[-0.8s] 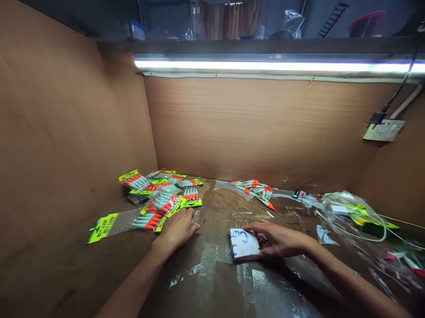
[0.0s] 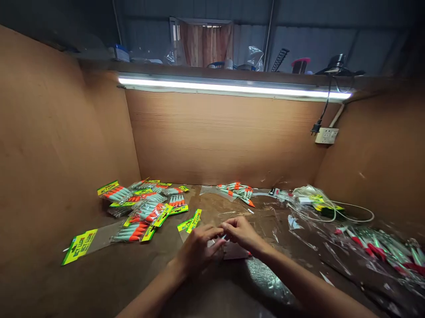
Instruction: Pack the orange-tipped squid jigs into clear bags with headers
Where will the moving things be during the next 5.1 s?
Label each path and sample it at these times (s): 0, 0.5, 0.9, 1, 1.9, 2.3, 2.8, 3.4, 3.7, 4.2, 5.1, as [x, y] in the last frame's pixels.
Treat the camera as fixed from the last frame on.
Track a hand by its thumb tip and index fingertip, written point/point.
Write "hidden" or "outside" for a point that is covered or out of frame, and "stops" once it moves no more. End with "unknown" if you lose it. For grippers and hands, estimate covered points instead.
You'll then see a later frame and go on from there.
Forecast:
white card with orange-tipped squid jigs: [236, 251] [232, 245] [286, 267] [288, 267] [248, 241] [244, 255] [249, 264] [245, 272] [242, 269] [243, 264] [238, 267]
clear bag with yellow header: [205, 230] [197, 266] [198, 261] [199, 260] [203, 261] [205, 263] [214, 269] [213, 266] [211, 262] [203, 262] [207, 261]
clear bag with yellow header: [189, 233] [203, 232] [206, 228] stops
left hand: [221, 238]/[224, 232] [206, 224]/[204, 235] [205, 231]/[209, 233] [206, 233]/[210, 235] [213, 237]/[219, 237] [216, 241]/[222, 238] [219, 260]/[223, 238] [220, 260]/[225, 236] [223, 260]/[226, 249] [225, 266]/[227, 257] [233, 278]/[226, 257]
right hand: [221, 222]/[221, 235] [225, 243]/[223, 223] [259, 301]/[246, 265] [266, 313]/[249, 267] [270, 260]/[246, 227] [266, 268]/[244, 233] [265, 281]/[246, 240] [261, 293]/[242, 246] [258, 291]/[241, 242] [255, 291]/[240, 237] [254, 293]/[236, 250]

